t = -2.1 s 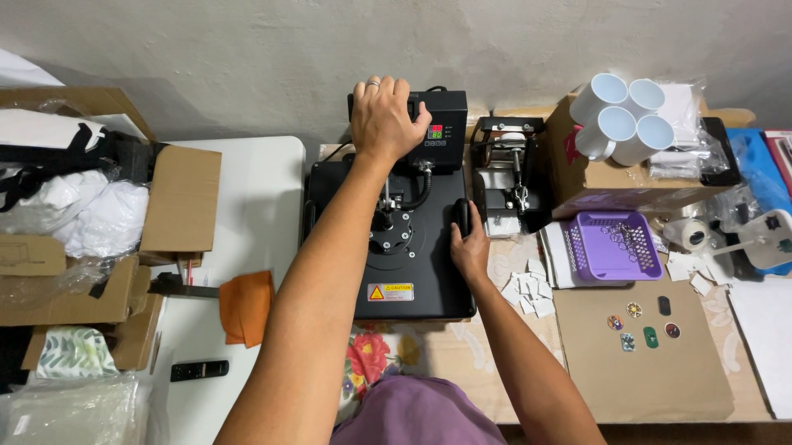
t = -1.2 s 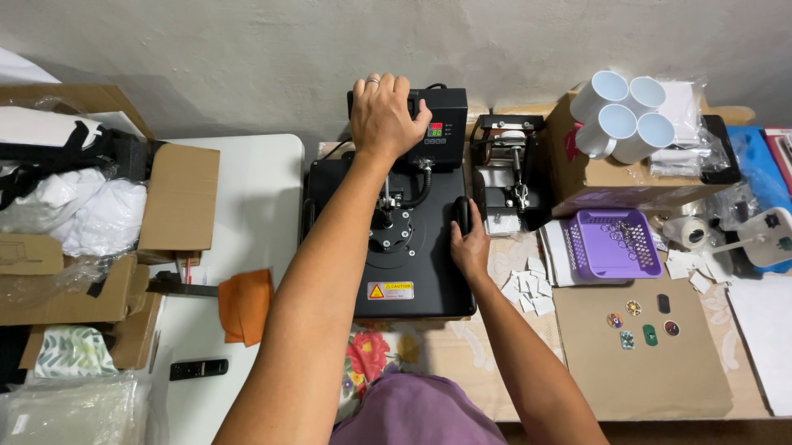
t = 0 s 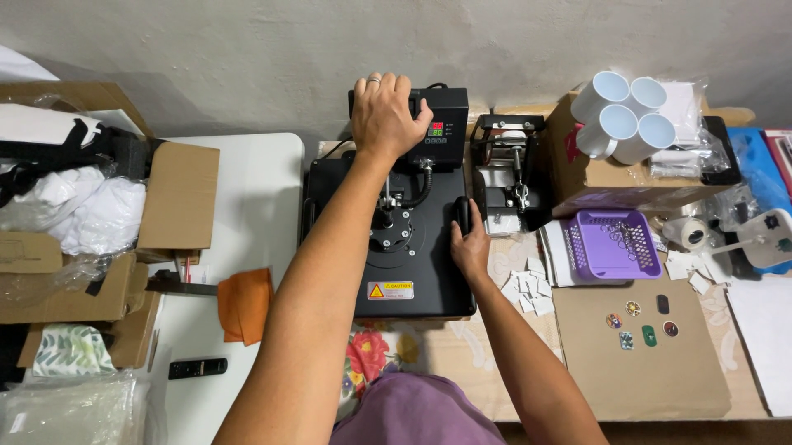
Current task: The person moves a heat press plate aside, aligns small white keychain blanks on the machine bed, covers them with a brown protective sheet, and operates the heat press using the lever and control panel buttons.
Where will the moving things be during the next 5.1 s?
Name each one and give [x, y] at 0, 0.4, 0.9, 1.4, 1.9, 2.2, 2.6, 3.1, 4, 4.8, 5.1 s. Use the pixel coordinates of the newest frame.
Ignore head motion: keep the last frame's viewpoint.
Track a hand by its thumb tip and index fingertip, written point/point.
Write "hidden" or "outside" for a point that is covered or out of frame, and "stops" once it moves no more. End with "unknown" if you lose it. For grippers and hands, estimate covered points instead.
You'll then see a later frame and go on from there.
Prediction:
black and red heat press lever: [387, 106] [387, 106] [387, 107] [388, 106] [388, 105] [388, 106] [388, 105] [388, 105] [391, 129] [392, 286] [393, 285]
left hand: [423, 100]/[403, 101] [423, 100]/[403, 102] [423, 100]/[403, 102] [423, 99]/[403, 101] [423, 99]/[402, 101] [423, 99]/[403, 101] [423, 99]/[403, 101] [424, 99]/[404, 101] [421, 156]/[405, 138] [400, 297]/[406, 303] [401, 302]/[405, 305]

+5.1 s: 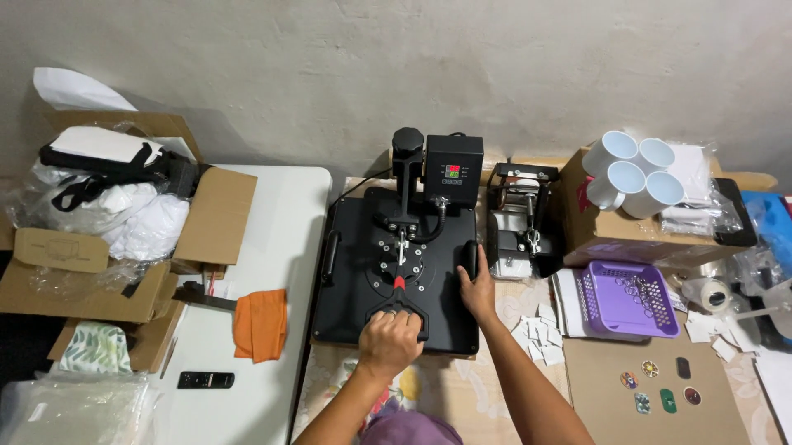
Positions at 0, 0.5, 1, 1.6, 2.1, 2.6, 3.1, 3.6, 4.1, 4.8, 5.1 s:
left hand: [405, 333]/[408, 335] [417, 338]/[408, 338] [420, 338]/[408, 336] [410, 332]/[407, 337] [414, 325]/[408, 333] stops

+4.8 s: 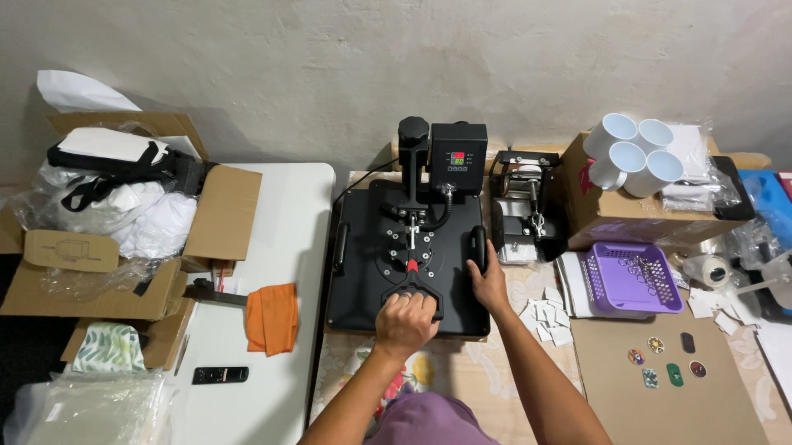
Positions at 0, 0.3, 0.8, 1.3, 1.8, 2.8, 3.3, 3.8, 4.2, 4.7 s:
right hand: [471, 260]/[490, 239] [470, 261]/[490, 239] [471, 261]/[490, 239] [470, 261]/[490, 239] [471, 260]/[490, 240] [470, 261]/[490, 239] [469, 261]/[489, 238] [469, 260]/[490, 238] [470, 260]/[489, 238] [467, 244]/[476, 246]

